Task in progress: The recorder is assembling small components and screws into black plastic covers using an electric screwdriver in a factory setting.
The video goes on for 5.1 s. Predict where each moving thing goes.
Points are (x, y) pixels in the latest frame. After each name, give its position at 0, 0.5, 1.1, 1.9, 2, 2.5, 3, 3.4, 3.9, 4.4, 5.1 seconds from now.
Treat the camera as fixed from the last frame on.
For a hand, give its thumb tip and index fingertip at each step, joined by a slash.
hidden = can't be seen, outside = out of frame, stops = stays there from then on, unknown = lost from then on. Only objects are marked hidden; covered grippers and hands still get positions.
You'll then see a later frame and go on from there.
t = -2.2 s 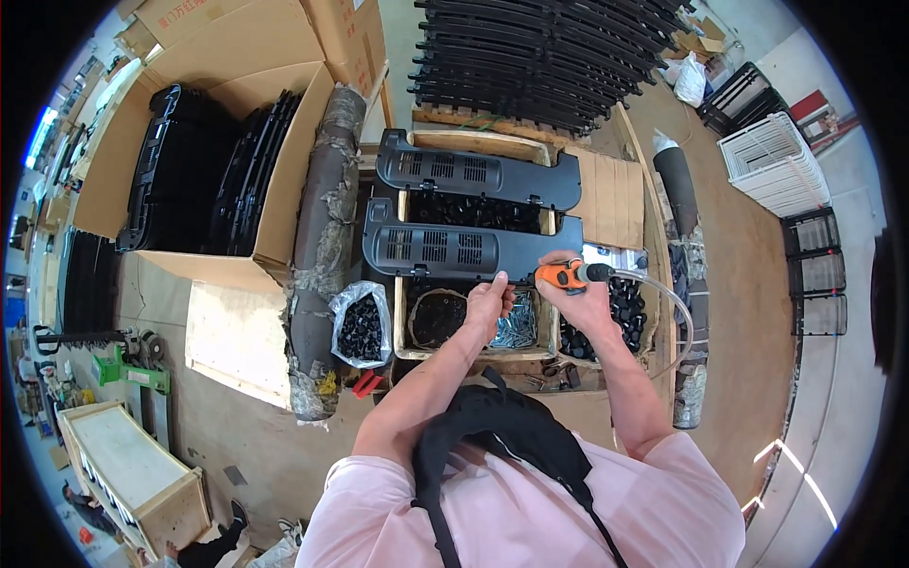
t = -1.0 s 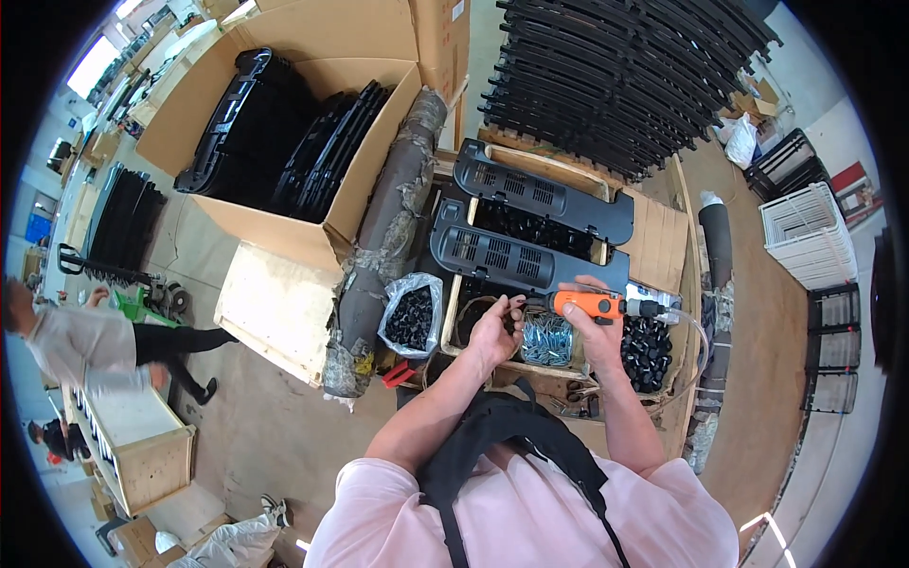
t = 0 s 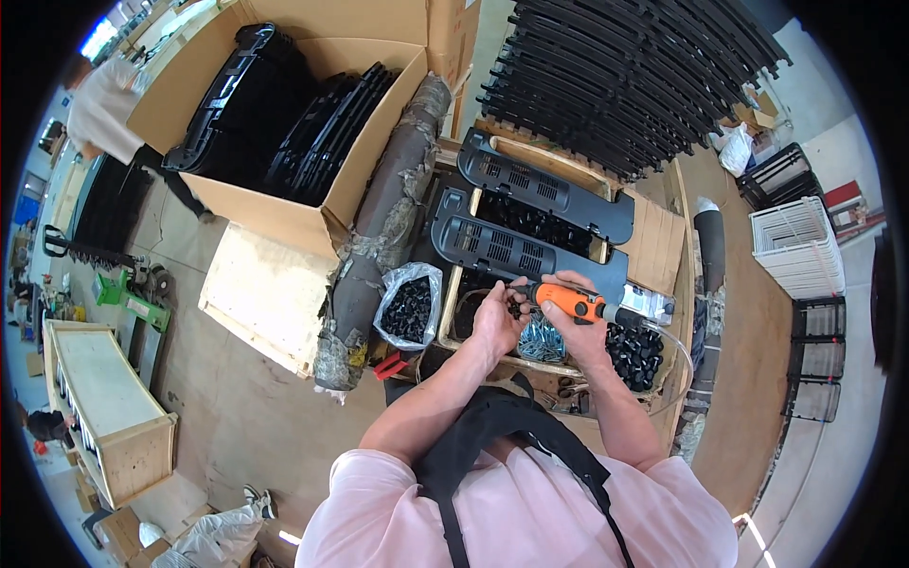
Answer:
orange electric screwdriver: (571, 301) (553, 274) (546, 265) (547, 267) (553, 266) (565, 275) (565, 277) (562, 277) (546, 259) (520, 255) (562, 267)
handful of small black screws: (514, 305) hidden hidden hidden hidden (487, 309) (487, 305) (490, 302) hidden hidden hidden
left hand: (499, 281)/(521, 281) (479, 261)/(502, 286) (484, 261)/(502, 285) (485, 261)/(500, 282) (483, 269)/(497, 283) (483, 284)/(497, 284) (480, 280)/(494, 283) (481, 277)/(496, 279) (489, 276)/(504, 288) (492, 265)/(502, 283) (492, 262)/(502, 283)
right hand: (546, 306)/(560, 275) (526, 279)/(537, 251) (519, 274)/(529, 245) (519, 277)/(525, 245) (526, 275)/(533, 243) (542, 282)/(551, 250) (543, 285)/(551, 254) (538, 285)/(548, 254) (519, 266)/(530, 236) (495, 266)/(499, 239) (529, 274)/(540, 237)

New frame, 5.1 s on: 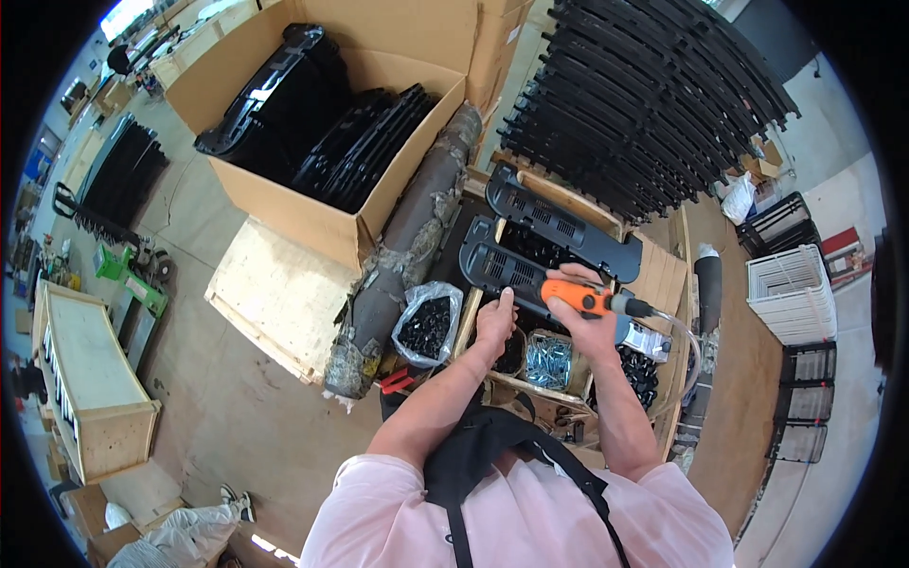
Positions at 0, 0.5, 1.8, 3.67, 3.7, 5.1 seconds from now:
orange electric screwdriver: (581, 298) (617, 349) (587, 219) (648, 310) (648, 314) (656, 338)
black vented plastic cover: (565, 227) (565, 227) (564, 239) (567, 269) stops
left hand: (509, 290)/(516, 311) (513, 304)/(509, 316) (470, 352)/(482, 353) (549, 306)/(552, 315) (551, 306)/(554, 315) (579, 311)/(583, 322)
right hand: (551, 302)/(564, 270) (604, 349)/(616, 327) (577, 221)/(589, 210) (631, 306)/(645, 286) (632, 312)/(645, 292) (641, 333)/(653, 319)

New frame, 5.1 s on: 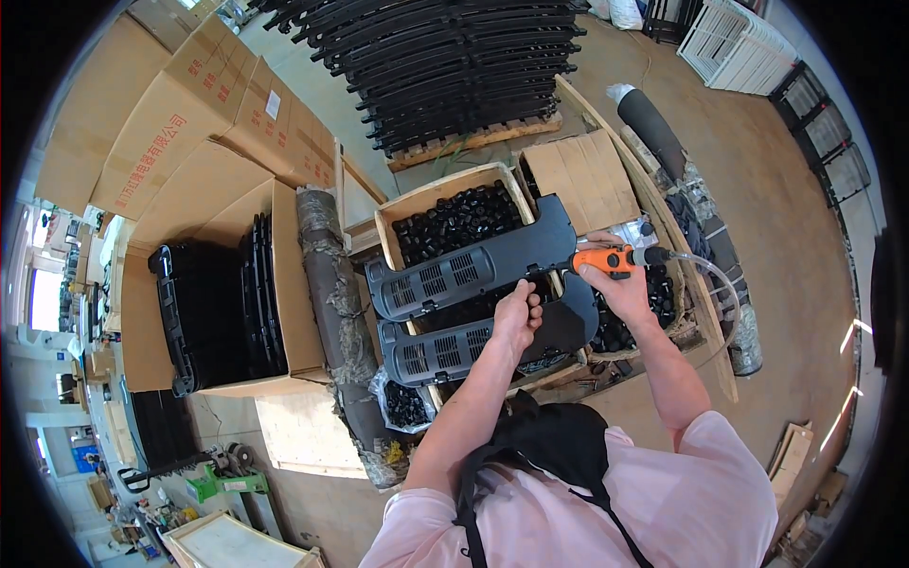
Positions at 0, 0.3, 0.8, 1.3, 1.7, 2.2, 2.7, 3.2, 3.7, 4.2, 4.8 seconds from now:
orange electric screwdriver: (606, 260) (596, 255) (571, 253) (594, 249) (601, 266) (600, 275) (600, 276) (605, 273) (609, 271) (608, 268) (588, 259)
left hand: (524, 279)/(537, 285) (525, 272)/(530, 282) (527, 269)/(532, 282) (528, 275)/(535, 281) (511, 290)/(525, 292) (514, 288)/(525, 290) (516, 286)/(526, 292) (520, 287)/(531, 293) (524, 289)/(535, 291) (531, 292)/(542, 293) (511, 287)/(517, 290)
right hand: (584, 271)/(590, 241) (576, 268)/(581, 237) (556, 271)/(555, 249) (570, 267)/(571, 229) (584, 276)/(585, 241) (581, 288)/(581, 251) (581, 289)/(581, 254) (586, 287)/(585, 252) (591, 282)/(590, 251) (592, 278)/(591, 252) (566, 271)/(570, 239)

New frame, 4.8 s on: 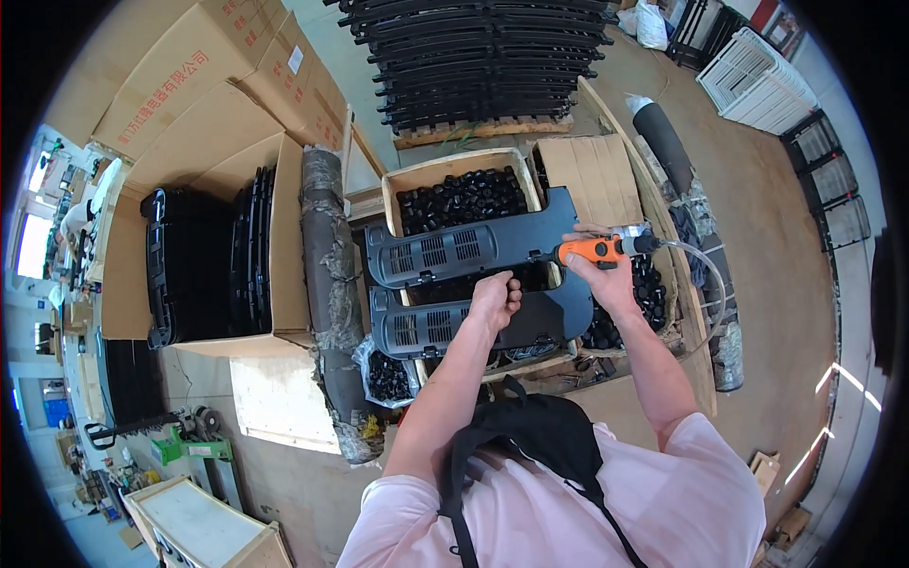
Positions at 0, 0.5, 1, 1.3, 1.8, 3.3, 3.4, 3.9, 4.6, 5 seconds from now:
orange electric screwdriver: (594, 250) (572, 243) (557, 238) (573, 227) (568, 244) (533, 273) (530, 271) (499, 260) (468, 262) (507, 249)
left hand: (509, 271)/(515, 275) (497, 264)/(507, 269) (499, 261)/(509, 268) (507, 256)/(520, 266) (476, 266)/(490, 273) (457, 273)/(472, 267) (460, 274)/(476, 268) (448, 300)/(439, 279) (437, 293)/(435, 276) (446, 272)/(448, 279)
right hand: (571, 259)/(578, 229) (549, 254)/(554, 229) (540, 256)/(535, 224) (550, 243)/(551, 206) (546, 256)/(548, 221) (507, 287)/(512, 249) (504, 283)/(509, 246) (479, 274)/(479, 242) (454, 282)/(446, 256) (488, 267)/(486, 227)

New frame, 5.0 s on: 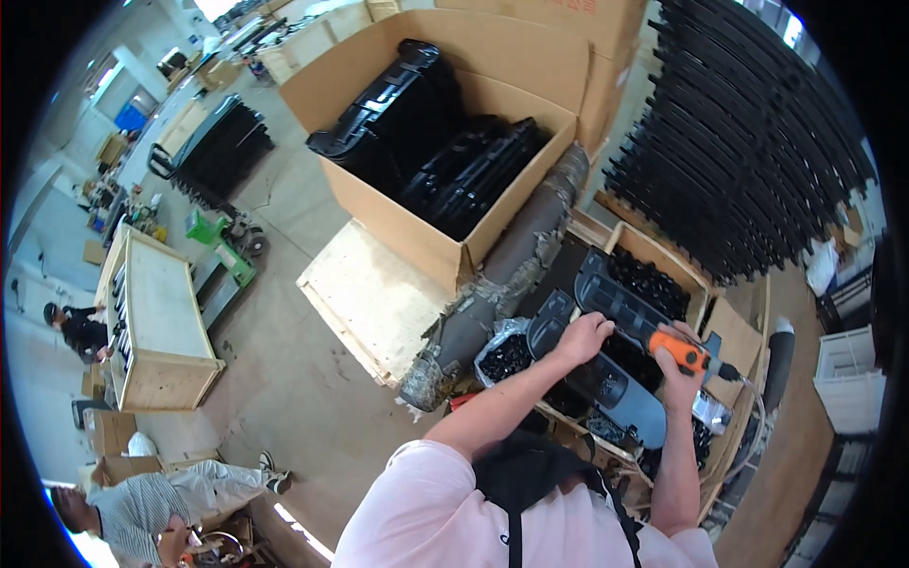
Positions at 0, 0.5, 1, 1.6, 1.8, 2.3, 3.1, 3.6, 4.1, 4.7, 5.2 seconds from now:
orange electric screwdriver: (682, 352) (682, 366) (678, 368) (673, 348) (660, 335) (641, 324) (691, 346) (656, 463) (665, 440) (595, 485) (583, 451)
black vented plastic cover: (604, 379) (604, 379) (604, 379) (604, 379) (604, 379) (604, 379) (604, 379) (604, 379) (604, 379) (615, 360) (663, 312)
left hand: (613, 327)/(605, 333) (605, 327)/(612, 337) (604, 330)/(615, 336) (615, 346)/(624, 347) (615, 344)/(623, 348) (627, 328)/(631, 334) (614, 343)/(621, 346) (561, 392)/(567, 395) (564, 370)/(557, 371) (582, 379)/(623, 338) (629, 335)/(666, 290)
right hand: (663, 352)/(679, 326) (663, 366)/(681, 341) (659, 369)/(676, 343) (651, 346)/(667, 322) (639, 335)/(654, 311) (621, 328)/(631, 305) (661, 346)/(678, 313) (639, 456)/(655, 438) (644, 429)/(661, 414) (595, 473)/(591, 470) (581, 443)/(575, 442)

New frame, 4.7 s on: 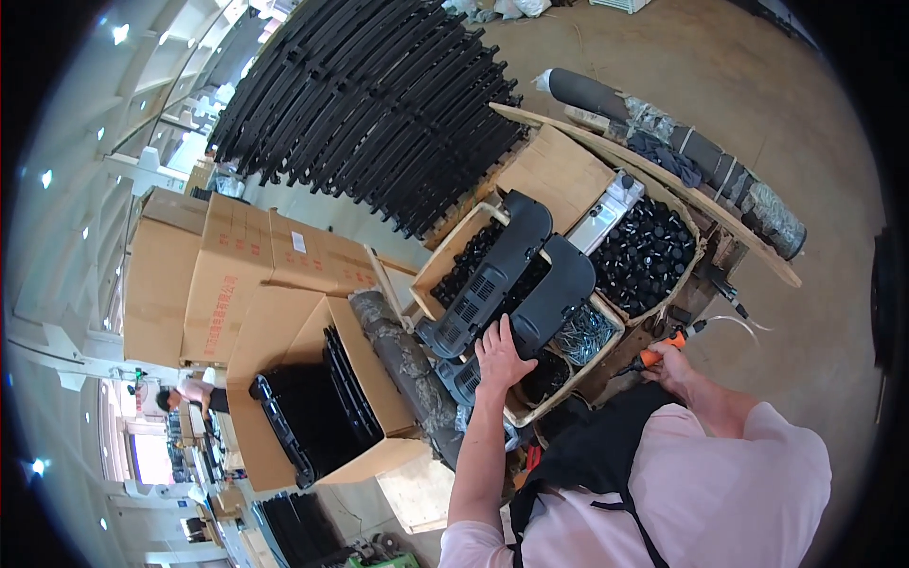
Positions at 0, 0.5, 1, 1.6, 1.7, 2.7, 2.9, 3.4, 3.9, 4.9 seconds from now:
orange electric screwdriver: (662, 351) (633, 346) (635, 347) (627, 357) stops
black vented plastic cover: (520, 328) (481, 273) (490, 280) (424, 347) (427, 377) (456, 434) (444, 429) (496, 469) (448, 447) (330, 382)
black vented plastic cover: (487, 280) (487, 280) (486, 276) (431, 338) (432, 367) (455, 438) (443, 436) (488, 461) (456, 451) (335, 384)
left hand: (532, 361)/(502, 316) (499, 310)/(461, 267) (508, 308)/(474, 267) (447, 388)/(442, 340) (443, 408)/(455, 359) (457, 457)/(468, 417) (444, 454)/(429, 444) (483, 463)/(466, 456) (433, 463)/(430, 457) (326, 390)/(325, 386)
right hand: (650, 347)/(649, 348) (625, 346)/(626, 350) (636, 358)/(638, 363) (554, 342)/(550, 341) (536, 352)/(529, 348) (530, 441)/(528, 433) (524, 422)/(523, 403) (540, 432)/(536, 410) (461, 380)/(447, 369) (628, 429)/(629, 418)

